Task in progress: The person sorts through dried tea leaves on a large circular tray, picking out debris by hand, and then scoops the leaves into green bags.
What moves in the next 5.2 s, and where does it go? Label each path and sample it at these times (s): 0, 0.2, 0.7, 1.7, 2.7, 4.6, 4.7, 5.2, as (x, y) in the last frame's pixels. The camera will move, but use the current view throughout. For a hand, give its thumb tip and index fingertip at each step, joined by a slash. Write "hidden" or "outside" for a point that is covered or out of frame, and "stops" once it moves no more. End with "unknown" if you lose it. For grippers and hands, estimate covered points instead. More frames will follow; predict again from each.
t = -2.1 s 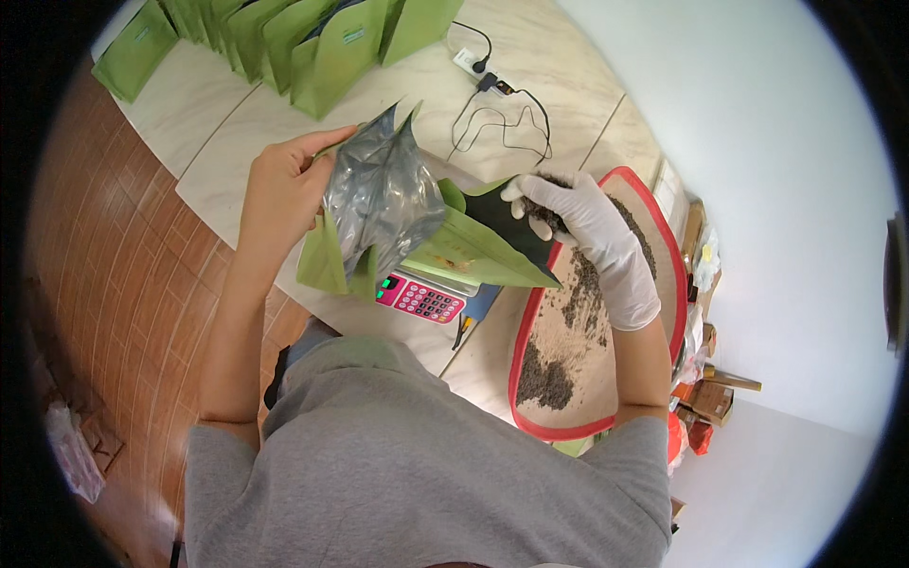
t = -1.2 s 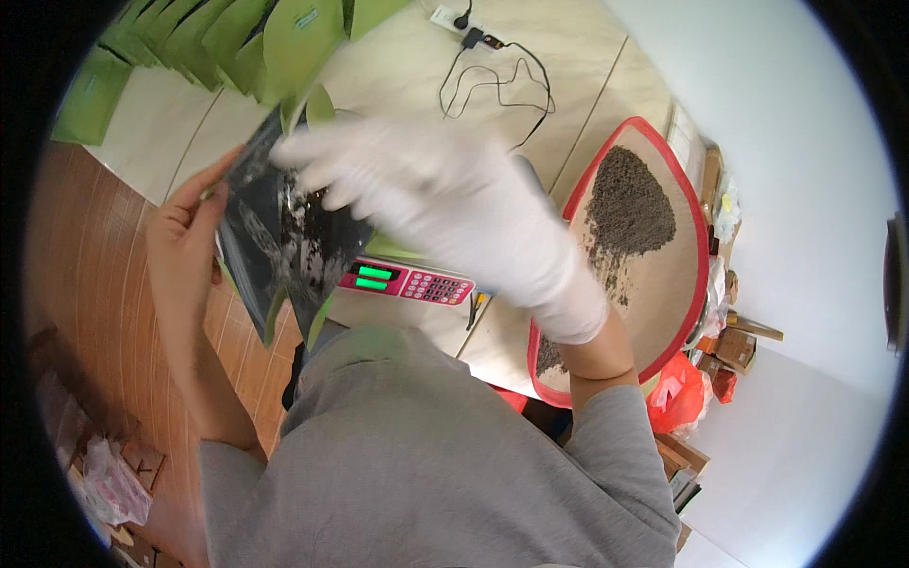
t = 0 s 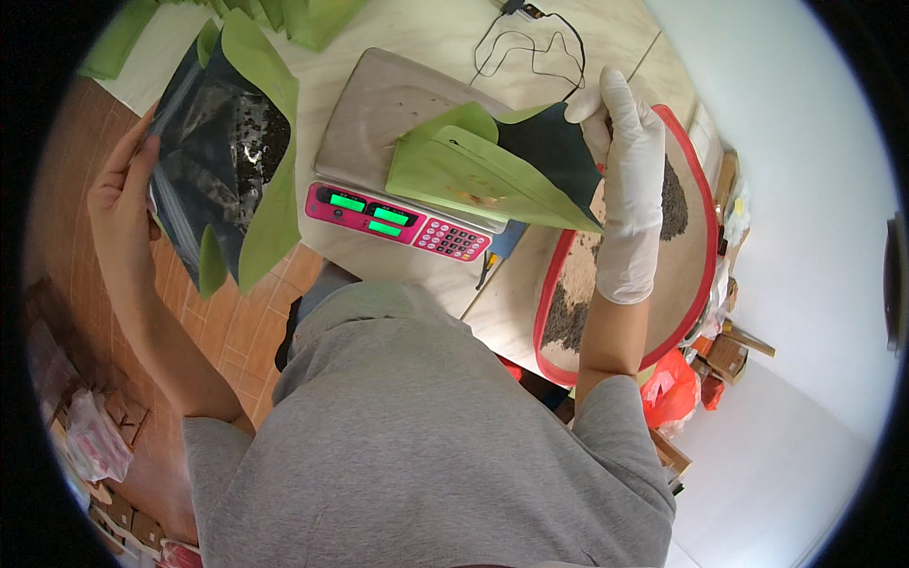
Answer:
green foil-lined pouch: (227, 153) (221, 160) (203, 191) (144, 199) (145, 161) (245, 139) (241, 138) (209, 139)
green foil-lined pouch: (490, 168) (490, 168) (477, 173) (181, 39) outside stops
steel scale pan: (376, 121) (376, 121) (376, 121) (376, 121) (376, 121) (714, 317) (718, 314) (474, 135)
handful of dried tea leaves: (263, 139) (247, 141) (218, 180) hidden hidden hidden hidden hidden
left hand: (147, 143)/(149, 120) (141, 155)/(143, 131) (137, 189)/(140, 170) (106, 211)/(106, 186) (116, 133)/(130, 105) (214, 95)/(231, 76) (210, 95)/(226, 76) (164, 110)/(176, 88)
right hand: (606, 71)/(573, 108) (547, 130)/(599, 72) (549, 217)/(558, 173) (188, 14)/(206, 25) (461, 205)/(483, 190) (700, 361)/(694, 369) (705, 363)/(698, 369) (566, 204)/(555, 199)

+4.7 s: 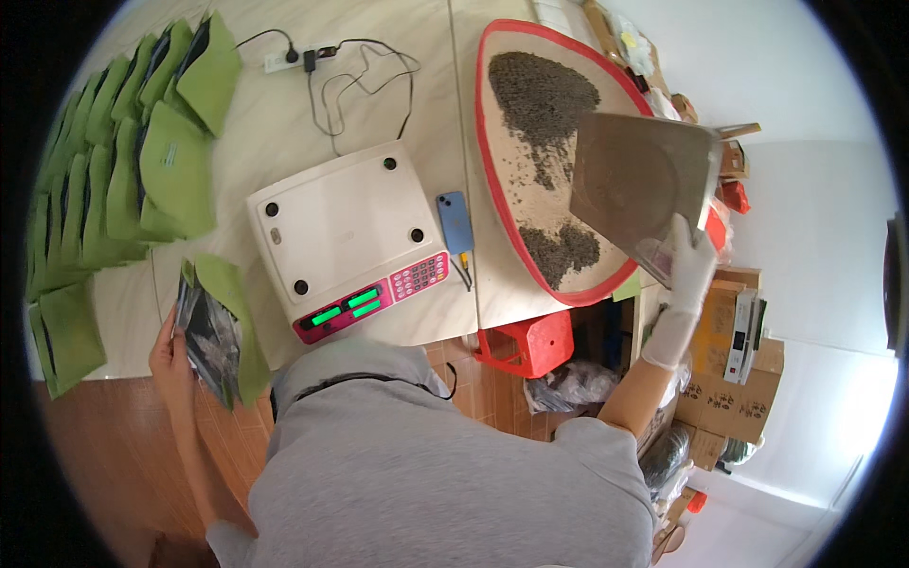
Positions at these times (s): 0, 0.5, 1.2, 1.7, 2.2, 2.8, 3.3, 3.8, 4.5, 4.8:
green foil-lined pouch: (220, 331) (202, 351) (208, 366) (209, 365) (218, 360) (253, 247) (312, 218) stops
steel scale pan: (642, 187) (358, 210) (351, 224) (348, 223) (345, 226) (380, 211) stops
left hand: (176, 328)/(173, 306) (156, 364)/(149, 344) (164, 378)/(158, 361) (164, 375)/(157, 354) (172, 369)/(164, 348) (188, 235)/(181, 205) (271, 160)/(264, 125) (459, 304)/(469, 290) (542, 304)/(545, 300) (519, 271)/(524, 266)
right hand: (680, 216)/(681, 222) (470, 186)/(462, 185) (442, 200)/(432, 201) (427, 200)/(419, 204) (420, 213)/(437, 210) (459, 259)/(470, 254) (420, 384)/(420, 384) (489, 380)/(486, 378) (570, 321)/(576, 314) (611, 283)/(618, 275)

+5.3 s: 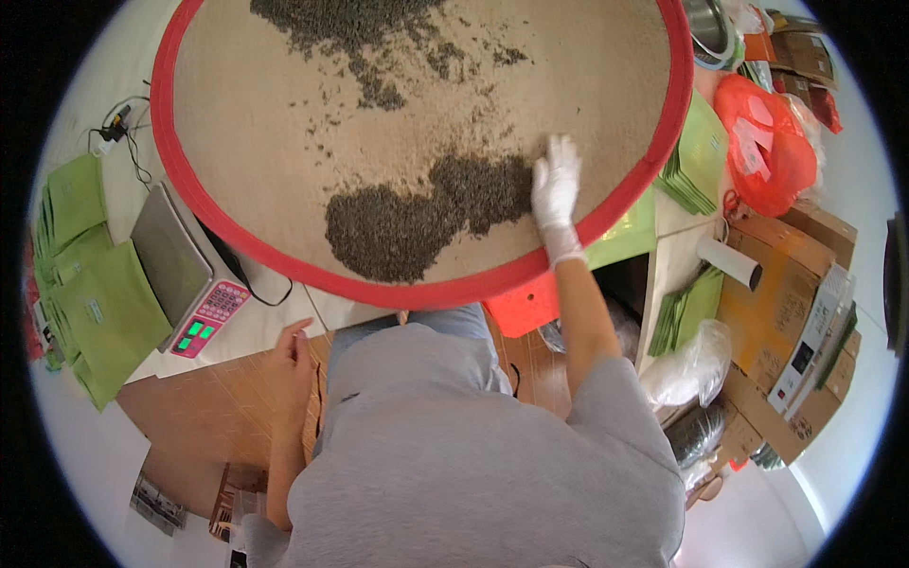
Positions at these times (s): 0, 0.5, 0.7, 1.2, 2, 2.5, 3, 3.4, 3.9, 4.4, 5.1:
left hand: (302, 333)/(311, 323) (341, 307)/(346, 293) (347, 308)/(330, 291) (340, 284)/(296, 273) (333, 285)/(309, 279) (335, 285)/(310, 277) (331, 280)/(306, 274) (359, 313)/(342, 309) (470, 295)/(469, 295) (467, 282)/(466, 283) (412, 253)/(412, 252)
right hand: (535, 164)/(549, 138) (494, 114)/(491, 90) (534, 46)/(536, 22) outside (375, 24)/outside (381, 36)/(366, 9) (376, 88)/(351, 63) (449, 110)/(420, 89) (407, 133)/(372, 109) (471, 77)/(466, 74) (485, 103)/(458, 104)

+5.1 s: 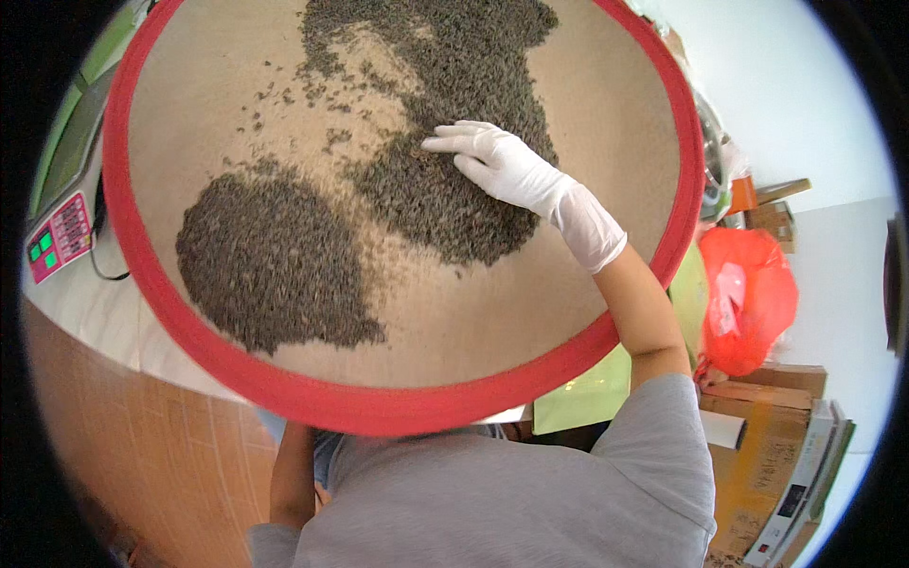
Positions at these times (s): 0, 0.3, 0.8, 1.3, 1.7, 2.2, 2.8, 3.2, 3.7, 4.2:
bits of tea stem debris: hidden hidden hidden hidden (488, 162) (445, 200) (404, 194) (374, 183) (375, 197) (374, 194)
left hand: (304, 362)/(305, 362) (190, 398)/(190, 387) (442, 75)/(455, 62) (395, 155)/(412, 146) (422, 181)/(439, 180) (437, 197)/(442, 195) (392, 186)/(409, 182) (368, 157)/(374, 167) (374, 170)/(376, 181) (380, 161)/(390, 168)
right hand: (463, 155)/(432, 143) (512, 128)/(480, 114) (500, 190)/(495, 174) (500, 174)/(500, 169) (496, 158)/(491, 164) (458, 192)/(456, 194) (458, 134)/(470, 89) (495, 105)/(494, 99) (486, 97)/(493, 88) (500, 81)/(476, 89)

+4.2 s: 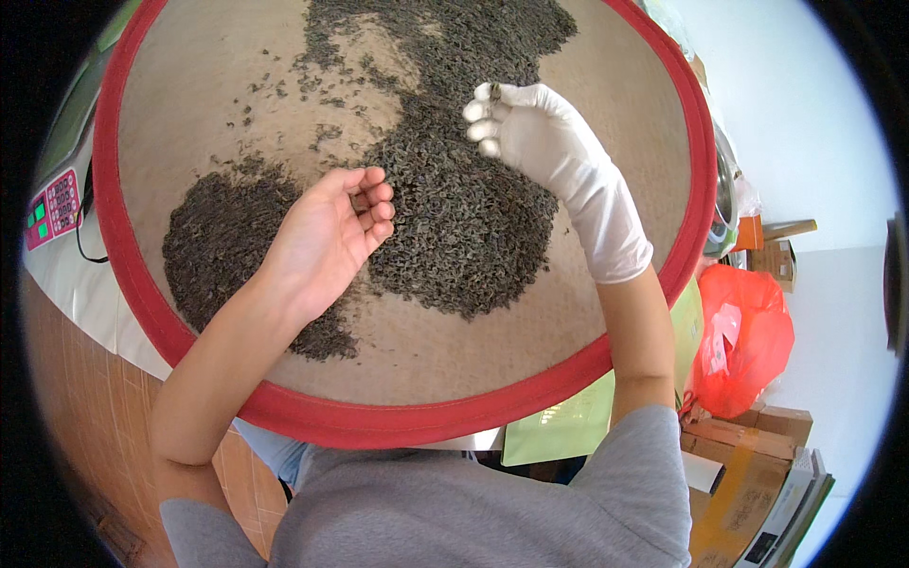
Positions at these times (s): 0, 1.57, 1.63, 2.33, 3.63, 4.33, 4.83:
bits of tea stem debris: (357, 203) (359, 206) (368, 211) (343, 201) (339, 197) hidden hidden
left hand: (366, 167)/(376, 176) (361, 164)/(394, 170) (368, 169)/(406, 180) (345, 169)/(361, 169) (341, 168)/(358, 167) (391, 176)/(402, 189) (406, 183)/(402, 200)
right hand: (509, 90)/(481, 97) (422, 183)/(431, 167) (413, 192)/(419, 164) (430, 215)/(427, 195) (422, 236)/(415, 229) (427, 194)/(418, 190) (423, 192)/(395, 162)

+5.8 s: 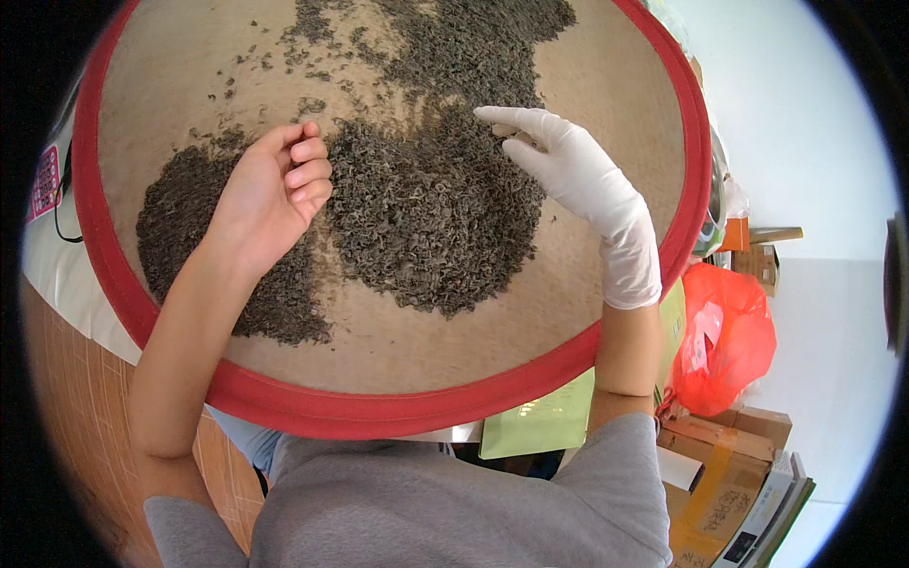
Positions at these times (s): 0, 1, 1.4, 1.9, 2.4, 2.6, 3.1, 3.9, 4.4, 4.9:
bits of tea stem debris: hidden hidden hidden hidden hidden hidden (297, 133) (342, 167) (284, 125) (290, 133)
left hand: (304, 125)/(310, 130) (304, 124)/(318, 124) (302, 126)/(314, 128) (306, 125)/(318, 128) (301, 115)/(317, 118) (305, 109)/(321, 110) (304, 103)/(319, 106) (331, 126)/(376, 133) (272, 95)/(304, 81) (280, 102)/(310, 92)
right hand: (509, 153)/(484, 117) (484, 150)/(483, 131) (521, 140)/(500, 122) (409, 199)/(425, 117) (442, 197)/(428, 167) (404, 222)/(397, 191) (341, 273)/(335, 259) (423, 176)/(405, 140) (400, 217)/(369, 198) (430, 215)/(420, 178)

